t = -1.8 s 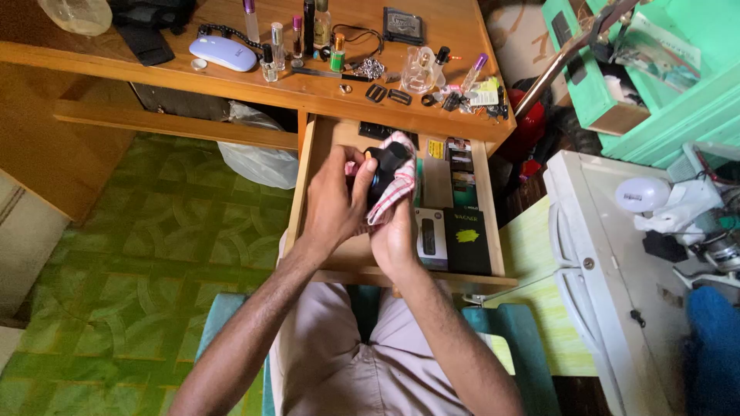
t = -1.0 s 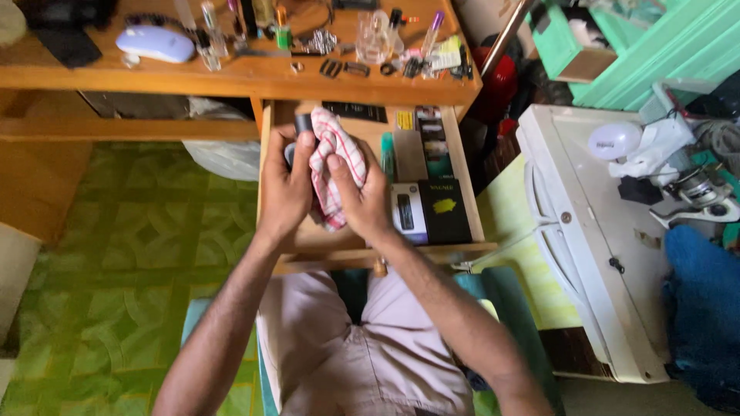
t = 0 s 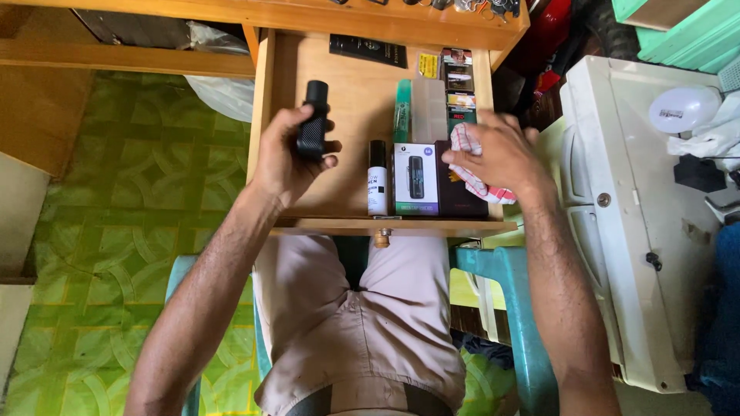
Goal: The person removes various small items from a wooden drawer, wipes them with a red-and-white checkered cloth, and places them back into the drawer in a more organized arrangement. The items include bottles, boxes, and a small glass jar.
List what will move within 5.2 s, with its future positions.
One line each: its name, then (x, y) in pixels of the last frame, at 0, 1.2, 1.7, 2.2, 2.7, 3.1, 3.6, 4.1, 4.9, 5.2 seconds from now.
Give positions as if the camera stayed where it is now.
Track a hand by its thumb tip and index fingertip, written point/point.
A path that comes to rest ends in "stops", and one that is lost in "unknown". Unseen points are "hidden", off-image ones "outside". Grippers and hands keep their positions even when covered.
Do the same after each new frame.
black perfume bottle with colorful label: (312, 121) (354, 156) (355, 179) (354, 187) (357, 194) stops
left hand: (310, 107)/(323, 110) (358, 146)/(356, 142) (357, 170)/(346, 162) (354, 183)/(348, 176) (353, 186)/(346, 182) stops
right hand: (440, 153)/(464, 129) (358, 179)/(356, 115) (371, 161)/(363, 142) (382, 167)/(372, 141) (384, 164)/(375, 146) (372, 154)/(375, 141) (374, 151)/(376, 140) (373, 151)/(369, 139) (371, 152)/(373, 144) (370, 150)/(375, 148)

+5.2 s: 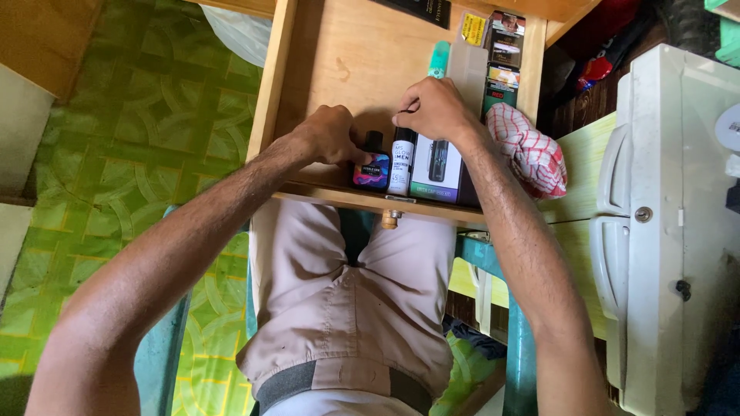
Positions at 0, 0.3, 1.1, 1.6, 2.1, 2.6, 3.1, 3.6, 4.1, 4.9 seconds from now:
slim black cylindrical bottle: hidden hidden hidden hidden outside outside outside outside outside (495, 62)
left hand: (369, 162)/(358, 153) (370, 162)/(354, 152) (364, 88)/(323, 106) (309, 60)/(307, 46) (241, 16)/(240, 16) outside outside outside (375, 19)/(381, 20) (432, 117)/(443, 61)
right hand: (393, 119)/(399, 118) (398, 106)/(402, 102) (404, 63)/(435, 80) (388, 34)/(384, 30) outside outside outside unknown

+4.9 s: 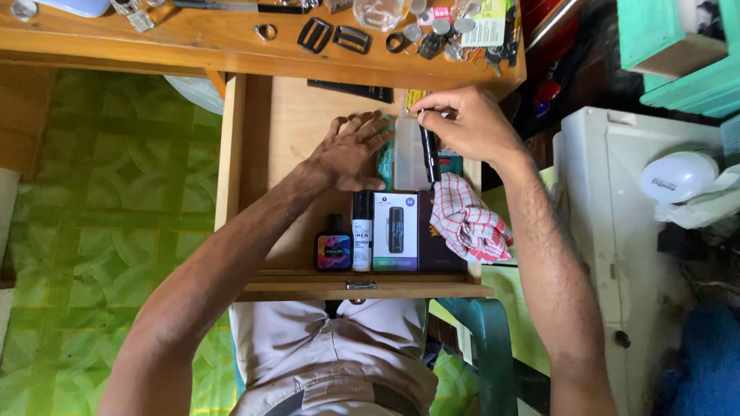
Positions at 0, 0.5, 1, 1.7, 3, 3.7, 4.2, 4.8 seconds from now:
slim black cylindrical bottle: (429, 150) (436, 150) (440, 156) (423, 165) (394, 172) (355, 168) (343, 151) (333, 138)
black squeeze tube: (351, 90) (351, 90) (359, 93) (322, 102) (260, 89) (258, 110) (261, 88) (152, 90)
left hand: (383, 191)/(388, 136) (394, 183)/(393, 125) (316, 108)/(320, 79) (304, 133)/(291, 121) (272, 122)/(266, 128) (351, 189)/(349, 172) (278, 111)/(270, 82) (139, 110)/(165, 123)
right hand: (423, 120)/(414, 108) (430, 117)/(420, 107) (432, 128)/(417, 127) (411, 141)/(401, 132) (378, 144)/(367, 138) (348, 146)/(349, 130) (328, 120)/(324, 108) (316, 110)/(305, 101)

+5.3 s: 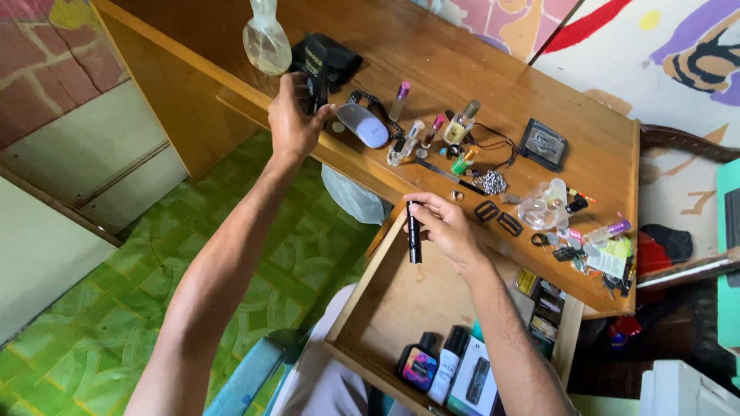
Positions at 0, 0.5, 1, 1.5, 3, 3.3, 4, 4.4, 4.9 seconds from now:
red-and-white checkered cloth: hidden hidden hidden hidden (604, 383) (607, 386) (614, 382) (628, 381) (549, 387)
slim black cylindrical bottle: (414, 232) (400, 216) (415, 224) (433, 236) (508, 297) (516, 287) (510, 271) (509, 291) (477, 342)
black squeeze tube: (316, 88) (339, 68) (334, 63) (337, 72) hidden hidden hidden hidden hidden
left hand: (336, 106)/(306, 83) (349, 103)/(322, 75) (351, 98)/(324, 75) (363, 94)/(318, 68) (496, 302)/(514, 294) (501, 276)/(497, 279) (513, 281)/(500, 270) (515, 305)/(503, 297) (484, 346)/(481, 350)
right hand: (412, 210)/(404, 201) (398, 194)/(392, 186) (415, 201)/(407, 194) (440, 215)/(432, 204) (561, 374)/(572, 341) (557, 382)/(565, 352) (559, 380)/(569, 352) (572, 371)/(582, 350) (496, 354)/(505, 337)

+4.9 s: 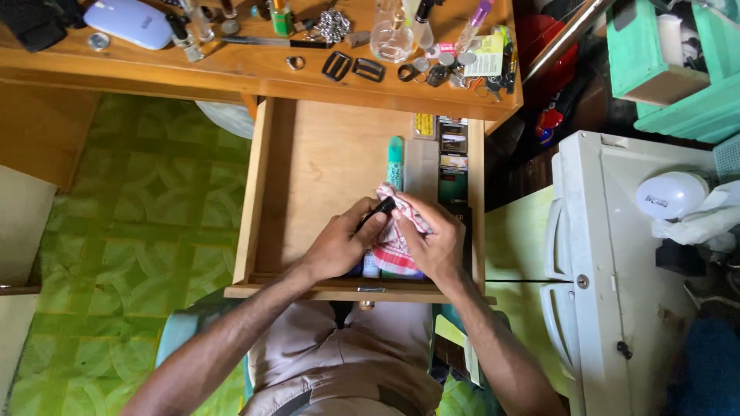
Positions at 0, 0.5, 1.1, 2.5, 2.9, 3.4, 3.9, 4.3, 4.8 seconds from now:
red-and-white checkered cloth: (397, 237) (362, 250) (361, 227) (435, 184) (435, 184) (435, 185) (444, 183) (453, 181) (460, 184)
slim black cylindrical bottle: (376, 214) (351, 207) (355, 206) (310, 253) (313, 266) (314, 267) (313, 266) (306, 267) (338, 194)
left hand: (383, 215)/(387, 219) (349, 211)/(367, 194) (346, 209)/(359, 192) (305, 260)/(317, 237) (312, 273)/(320, 259) (313, 273)/(316, 262) (310, 272)/(303, 265) (306, 274)/(301, 266) (339, 191)/(345, 167)
right hand: (397, 216)/(398, 196) (358, 232)/(358, 204) (369, 192)/(359, 196) (449, 163)/(440, 159) (450, 164)/(440, 160) (451, 164)/(442, 161) (461, 159)/(450, 156) (472, 158)/(461, 154) (478, 164)/(470, 158)

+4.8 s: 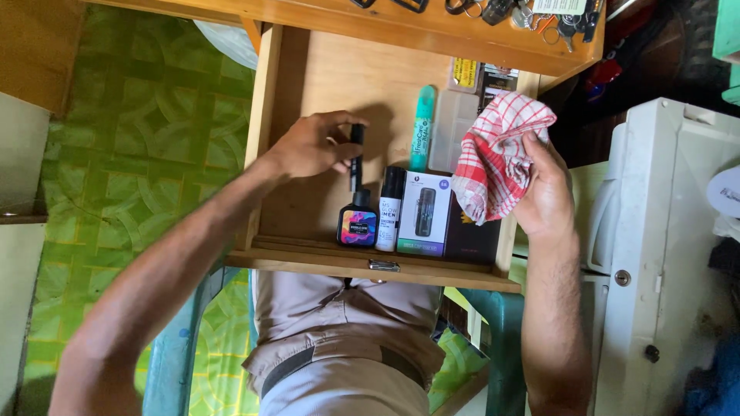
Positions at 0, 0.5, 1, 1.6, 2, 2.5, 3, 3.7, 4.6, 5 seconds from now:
red-and-white checkered cloth: (499, 155) (498, 158) (499, 160) (498, 160) (499, 160) (499, 161) (498, 162) (499, 162) (534, 156) (538, 156)
slim black cylindrical bottle: (356, 157) (395, 130) (402, 137) (399, 136) (400, 136) (398, 136) (397, 135) (401, 136) stops
left hand: (358, 153)/(366, 124) (403, 127)/(392, 100) (412, 136)/(401, 110) (407, 139)/(395, 107) (412, 141)/(398, 108) (413, 141)/(396, 106) (413, 141)/(396, 106) (415, 146)/(401, 112) (409, 125)/(392, 100) (407, 118)/(397, 106)
right hand: (527, 134)/(516, 124) (522, 138)/(518, 131) (524, 137)/(521, 131) (523, 138)/(521, 133) (520, 138)/(519, 132) (522, 140)/(519, 132) (524, 139)/(519, 133) (524, 140)/(519, 133) (566, 139)/(555, 133) (567, 141)/(556, 125)

